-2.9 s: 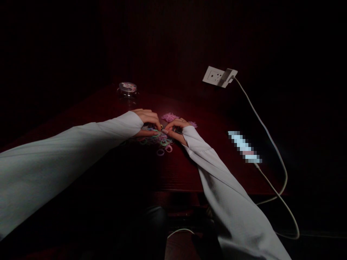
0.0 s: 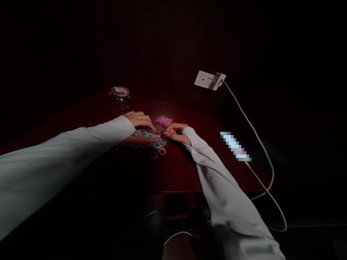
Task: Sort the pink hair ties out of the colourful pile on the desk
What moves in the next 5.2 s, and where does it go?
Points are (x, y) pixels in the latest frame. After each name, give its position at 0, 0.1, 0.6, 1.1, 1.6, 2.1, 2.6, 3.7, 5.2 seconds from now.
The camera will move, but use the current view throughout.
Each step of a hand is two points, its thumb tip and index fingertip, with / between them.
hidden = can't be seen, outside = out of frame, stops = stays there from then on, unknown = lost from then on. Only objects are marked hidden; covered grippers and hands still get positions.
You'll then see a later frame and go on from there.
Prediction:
small pinkish-purple hair tie: hidden hidden hidden (159, 133) (155, 133) (154, 129) (153, 129) (176, 115) hidden
left hand: (152, 139)/(154, 132) (151, 144)/(155, 132) (152, 144)/(152, 137) (152, 133)/(152, 135) (154, 135)/(153, 136) (153, 128)/(152, 131) (151, 128)/(150, 132) (150, 130)/(148, 133) (148, 131)/(144, 132)
right hand: (161, 134)/(165, 136) (159, 139)/(161, 138) (158, 141)/(157, 137) (157, 133)/(159, 133) (150, 134)/(154, 133) (154, 130)/(157, 127) (154, 132)/(153, 129) (178, 114)/(179, 117) unknown

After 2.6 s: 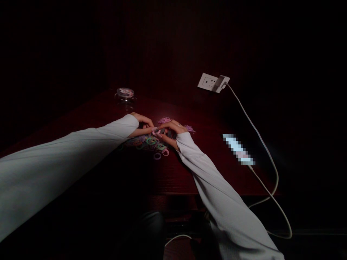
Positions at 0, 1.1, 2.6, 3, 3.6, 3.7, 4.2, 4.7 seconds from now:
small pinkish-purple hair tie: (157, 130) (180, 117) hidden hidden hidden hidden hidden hidden
left hand: (155, 129)/(153, 132) (154, 131)/(152, 133) (152, 132)/(147, 133) (154, 132)/(153, 129) (155, 133)/(157, 129) (155, 133)/(157, 129) (155, 135)/(157, 132) (157, 145)/(164, 140)
right hand: (158, 133)/(156, 130) (181, 115)/(182, 118) unknown

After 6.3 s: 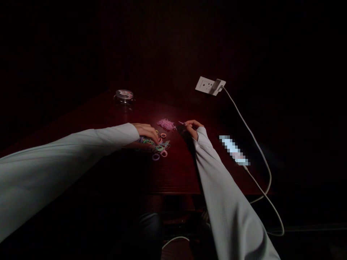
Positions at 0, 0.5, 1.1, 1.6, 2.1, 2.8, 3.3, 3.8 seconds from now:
small pinkish-purple hair tie: (182, 123) (190, 129) hidden hidden hidden hidden hidden hidden
left hand: (155, 148)/(158, 145) (154, 147)/(158, 146) (155, 147)/(159, 146) (155, 148)/(159, 146) (155, 140)/(156, 142) (149, 146)/(149, 136) (149, 139)/(149, 138) (148, 145)/(151, 135)
right hand: (183, 123)/(183, 126) (192, 129)/(190, 130) (177, 132)/(178, 131) (176, 130)/(177, 132) (159, 134)/(163, 137) (157, 136)/(159, 139) (154, 141)/(156, 140) (154, 138)/(156, 146)

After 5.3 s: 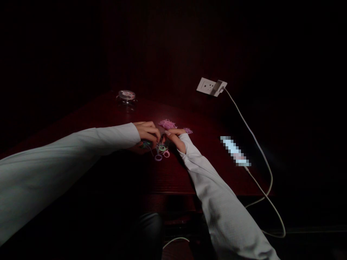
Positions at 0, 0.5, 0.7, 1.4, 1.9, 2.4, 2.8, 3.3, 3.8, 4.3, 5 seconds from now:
small pinkish-purple hair tie: hidden hidden (159, 137) (155, 138) (170, 128) (193, 128) (190, 130) hidden hidden hidden hidden
left hand: (151, 152)/(153, 149) (156, 146)/(153, 146) (155, 137)/(154, 139) (153, 134)/(154, 135) (152, 134)/(154, 135) (154, 137)/(156, 134) (154, 138)/(156, 134) (155, 145)/(158, 131) (152, 149)/(156, 134) (151, 146)/(156, 138) (151, 143)/(155, 139)
right hand: (161, 130)/(163, 143) (160, 131)/(161, 142) (156, 138)/(160, 143) (152, 141)/(157, 143) (167, 126)/(167, 133) (194, 126)/(194, 129) (191, 129)/(192, 131) (200, 125)/(196, 130) (194, 125)/(190, 129) (164, 137)/(163, 140) (153, 150)/(152, 147)

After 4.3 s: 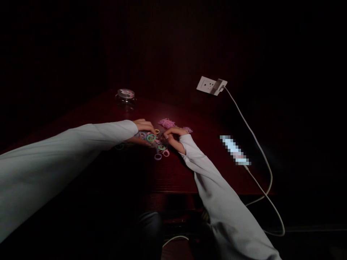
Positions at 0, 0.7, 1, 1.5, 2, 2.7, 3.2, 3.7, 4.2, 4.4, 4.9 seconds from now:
small pinkish-purple hair tie: hidden hidden hidden (152, 145) (156, 136) (157, 134) (156, 134) (192, 127) (190, 129) hidden hidden
left hand: (151, 144)/(155, 137) (150, 142)/(154, 137) (150, 147)/(154, 138) (151, 147)/(156, 136) (152, 153)/(160, 138) (155, 136)/(157, 140) (156, 138)/(157, 141) (155, 141)/(152, 140) (148, 152)/(146, 148) (150, 151)/(145, 147) (154, 141)/(148, 141)
right hand: (164, 135)/(162, 139) (152, 148)/(151, 145) (152, 147)/(152, 146) (151, 145)/(152, 145) (150, 137)/(155, 138) (153, 131)/(157, 134) (151, 133)/(156, 137) (193, 125)/(195, 130) (191, 125)/(193, 131) (196, 122)/(194, 129) (183, 120)/(181, 128)

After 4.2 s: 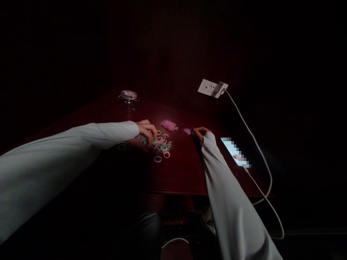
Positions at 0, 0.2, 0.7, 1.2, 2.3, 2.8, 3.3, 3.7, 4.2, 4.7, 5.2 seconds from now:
small pinkish-purple hair tie: hidden hidden (153, 140) (156, 132) (191, 130) hidden hidden hidden hidden hidden hidden
left hand: (151, 153)/(148, 149) (152, 152)/(147, 148) (156, 142)/(150, 142) (159, 133)/(154, 134) (152, 131)/(154, 130) (137, 135)/(144, 128) unknown
right hand: (193, 127)/(194, 133) (197, 124)/(195, 131) (185, 122)/(183, 130) (150, 132)/(153, 140) (192, 128)/(191, 128) (171, 140)/(166, 135) (169, 141)/(163, 136) (162, 140)/(155, 136) (165, 135)/(159, 135) (162, 138)/(157, 137) (166, 135)/(160, 134)

